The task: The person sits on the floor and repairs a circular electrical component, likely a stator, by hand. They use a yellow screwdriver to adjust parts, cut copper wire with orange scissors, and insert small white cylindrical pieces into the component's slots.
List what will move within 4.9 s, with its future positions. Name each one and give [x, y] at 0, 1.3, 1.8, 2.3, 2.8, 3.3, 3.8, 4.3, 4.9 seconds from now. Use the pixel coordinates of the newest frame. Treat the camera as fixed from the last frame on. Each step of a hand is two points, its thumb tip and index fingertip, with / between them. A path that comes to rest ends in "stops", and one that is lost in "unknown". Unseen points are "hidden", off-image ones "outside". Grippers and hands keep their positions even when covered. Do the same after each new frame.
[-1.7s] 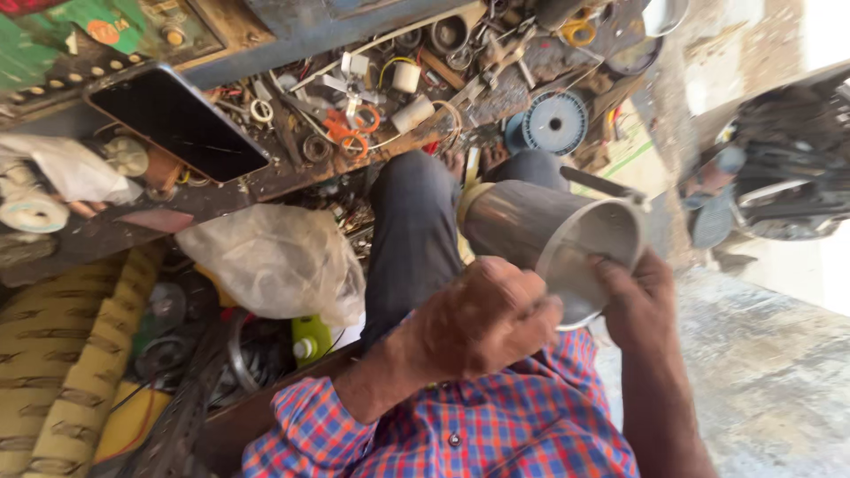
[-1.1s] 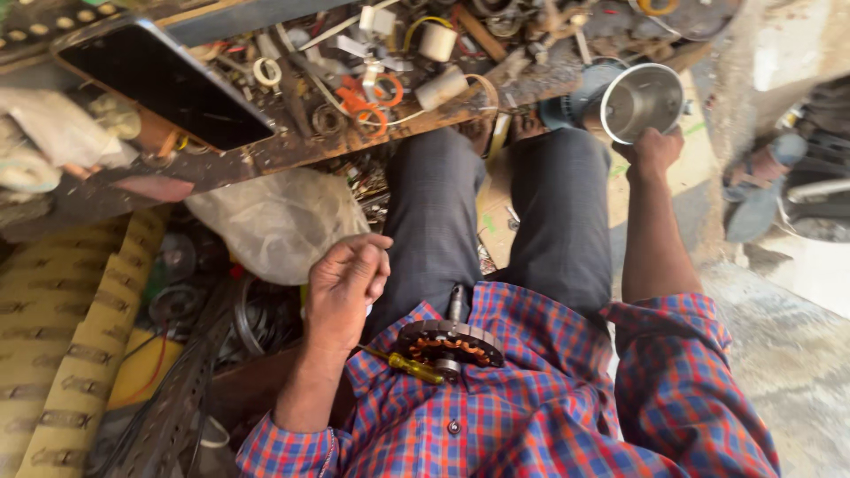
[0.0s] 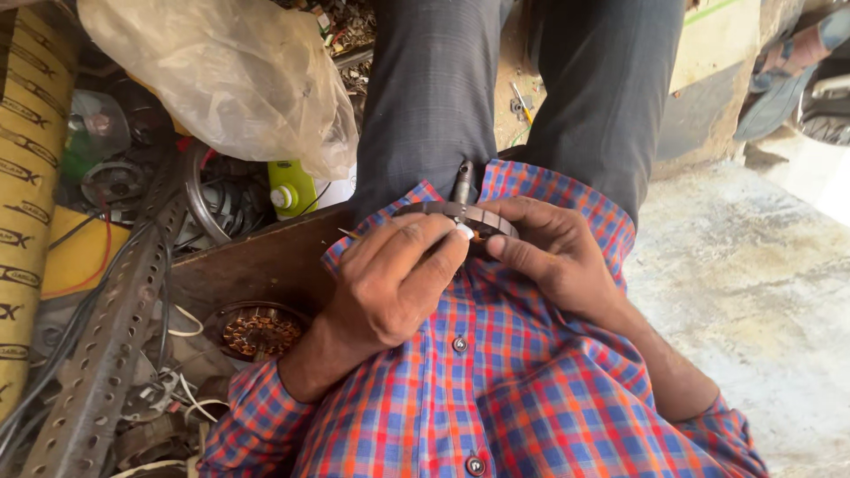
round stator with copper coils and shaft: [460, 220] [475, 221] [471, 220] [465, 225] [468, 222] [467, 221] [467, 226] [476, 225] [466, 226]
small white insulation piece: [464, 231] [479, 227] [472, 233] [465, 240] [464, 230] [475, 231] [474, 238] [483, 233] [473, 233]
left hand: [452, 247]/[459, 231] [469, 245]/[478, 224] [486, 244]/[479, 234] [448, 247]/[450, 226] [446, 231]/[461, 219] [465, 239]/[479, 228] [458, 248]/[474, 236] [467, 237]/[483, 227] [459, 246]/[476, 231]

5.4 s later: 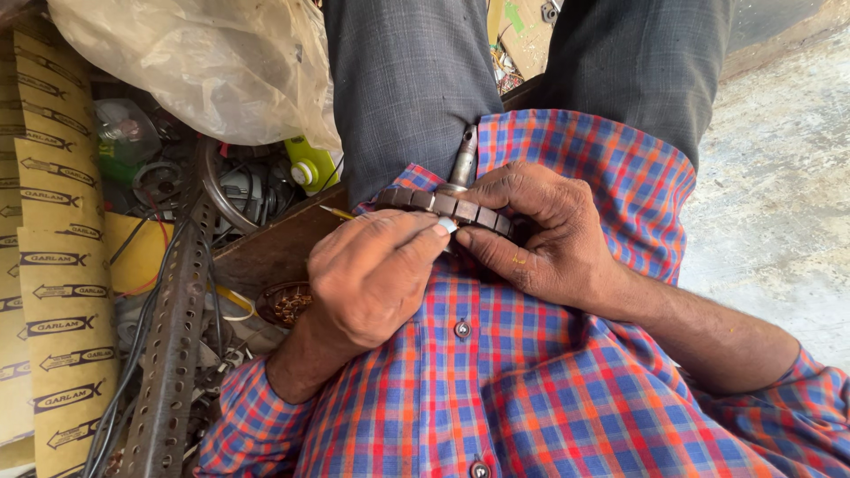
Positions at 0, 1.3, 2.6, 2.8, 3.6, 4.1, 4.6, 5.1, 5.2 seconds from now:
round stator with copper coils and shaft: [448, 208] [462, 222] [449, 247] [422, 246] [422, 228] [429, 227] [476, 225] [424, 218] [420, 222]
yellow screwdriver: [339, 212] [339, 212] [339, 212] [339, 212] [339, 212] [258, 295] [435, 249] [278, 253] [301, 242]
small white insulation piece: [448, 224] [440, 241] hidden hidden hidden hidden hidden hidden hidden
left hand: [438, 236]/[442, 223] [434, 254]/[432, 216] [424, 272]/[420, 217] [407, 259]/[405, 218] [368, 263]/[348, 222] [310, 303]/[291, 282] [450, 256]/[410, 251] [341, 249]/[289, 236] [364, 239]/[314, 232]
right hand: [463, 238]/[460, 202] [457, 246]/[457, 214] [472, 270]/[441, 218] [447, 271]/[427, 221] [448, 243]/[438, 211] [454, 246]/[436, 212] [450, 249]/[435, 217] [439, 236]/[423, 209] [433, 237]/[418, 210]

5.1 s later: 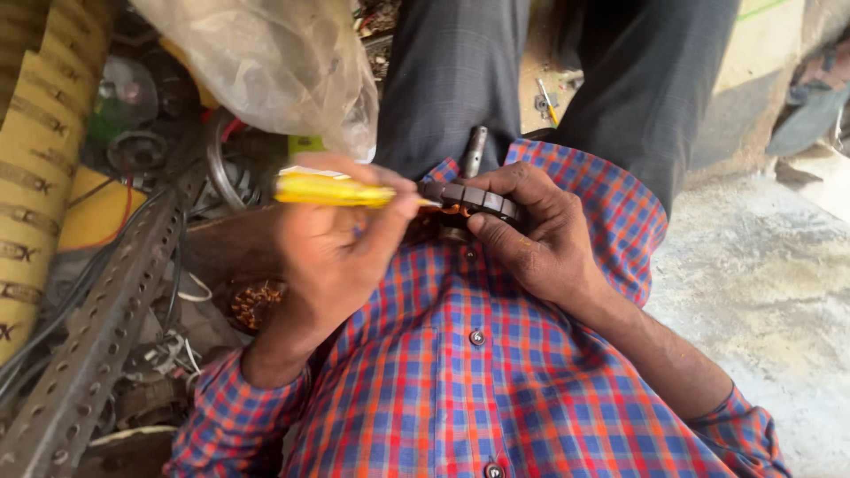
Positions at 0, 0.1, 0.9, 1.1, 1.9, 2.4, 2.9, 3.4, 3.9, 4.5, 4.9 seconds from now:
round stator with copper coils and shaft: [465, 202] [459, 205] [448, 218] [445, 216] [454, 237] stops
yellow screwdriver: [348, 191] [366, 189] [475, 292] [471, 287] [458, 284] stops
orange-handled scissors: hidden hidden outside outside outside outside outside outside [577, 5] [503, 136] [503, 141]
small white insulation piece: hidden hidden hidden hidden hidden hidden hidden hidden hidden [481, 8] [501, 38]
left hand: [406, 199]/[369, 175] [424, 199]/[391, 177] [444, 288]/[451, 269] [433, 295]/[437, 279] outside outside outside outside outside outside [493, 32]/outside
right hand: [474, 219]/[467, 193] [468, 220]/[461, 194] [471, 216]/[464, 187] [482, 215]/[470, 184] outside outside outside outside [568, 53]/outside [505, 185]/[506, 89] [492, 186]/[498, 92]

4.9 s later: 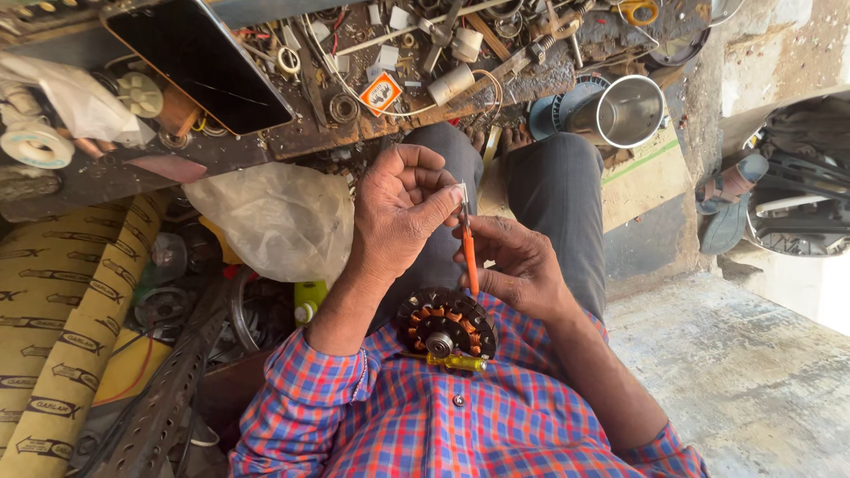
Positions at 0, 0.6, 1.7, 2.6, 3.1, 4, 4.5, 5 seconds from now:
round stator with copper coils and shaft: [446, 329] [446, 329] [446, 329] [446, 329] [446, 329] [446, 329] [446, 329] [451, 304]
orange-handled scissors: [469, 252] [482, 242] [488, 263] [537, 292] hidden hidden hidden [573, 346]
small white insulation piece: [461, 194] [471, 198] [467, 197] [452, 204] [458, 226] [468, 266] [450, 280] [433, 292]
left hand: [455, 191]/[440, 165] [460, 193]/[451, 163] [461, 197]/[454, 178] [451, 210]/[445, 177] [478, 282]/[488, 273] [457, 267]/[452, 255] [464, 258]/[453, 244] [426, 295]/[430, 282]
right hand: [468, 282]/[464, 222] [481, 270]/[483, 214] [490, 294]/[484, 242] [554, 315]/[548, 286] [491, 286]/[497, 271] [475, 273]/[476, 267] [485, 270]/[481, 258] [461, 304]/[452, 282]

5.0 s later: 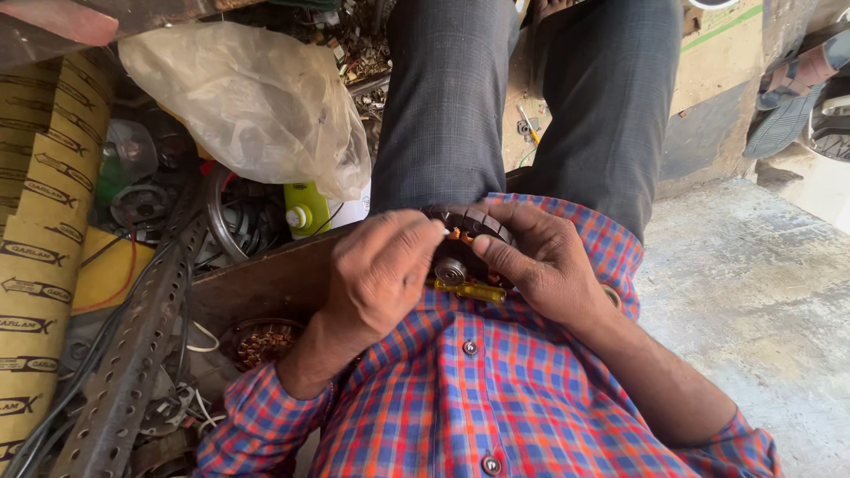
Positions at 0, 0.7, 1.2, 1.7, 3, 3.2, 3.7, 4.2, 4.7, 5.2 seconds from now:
small white insulation piece: [444, 231] [470, 238] [469, 246] [469, 253] hidden hidden hidden hidden hidden hidden
left hand: [434, 233]/[440, 218] [459, 255]/[466, 235] [477, 268]/[473, 241] [460, 252]/[457, 221] [432, 250]/[446, 246] [431, 255]/[454, 246] [321, 80]/[318, 53] outside [647, 293]/[682, 273] [629, 237]/[626, 219]
right hand: [478, 244]/[467, 214] [483, 258]/[482, 233] [483, 261]/[483, 231] [471, 265]/[478, 242] [472, 262]/[466, 239] [466, 262]/[472, 244] [482, 253]/[482, 230] [477, 248]/[475, 227] [491, 269]/[491, 238] [496, 283]/[486, 264]

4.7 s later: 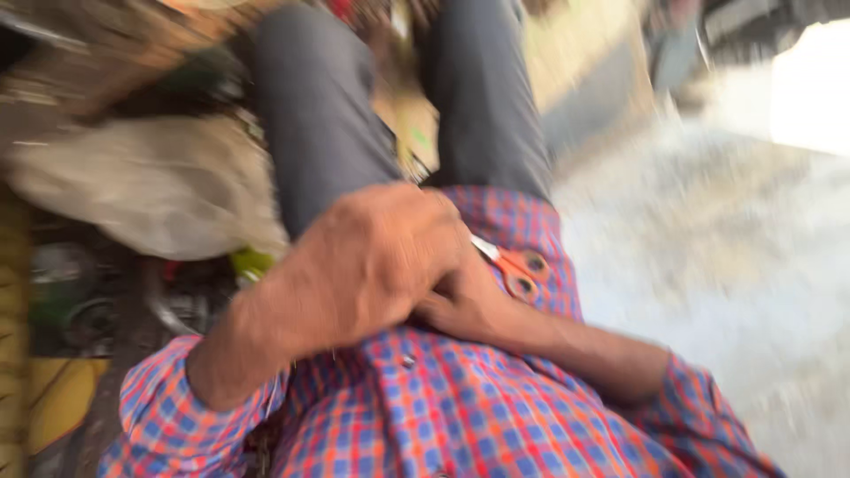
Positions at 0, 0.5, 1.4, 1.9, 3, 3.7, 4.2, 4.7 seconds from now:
round stator with copper coils and shaft: hidden hidden [406, 277] [434, 276] [409, 278] [404, 279] [406, 286] [406, 286]
yellow screwdriver: hidden hidden [290, 301] [393, 242] [357, 263] [441, 326] [422, 321] [422, 321]
orange-handled scissors: [514, 268] [514, 268] [514, 268] [514, 268] [514, 268] [514, 268] [505, 297] [513, 289]
left hand: [441, 261]/[452, 239] [491, 237]/[485, 223] [340, 301]/[330, 288] [414, 256]/[398, 235] [382, 264]/[367, 254] [403, 338]/[403, 328] [239, 37]/[241, 30] outside
right hand: [392, 291]/[390, 267] [426, 310]/[416, 296] [416, 288]/[410, 263] [423, 285]/[410, 263] [414, 285]/[404, 266] [423, 276]/[412, 257] [510, 312]/[505, 290] [523, 312]/[513, 271]

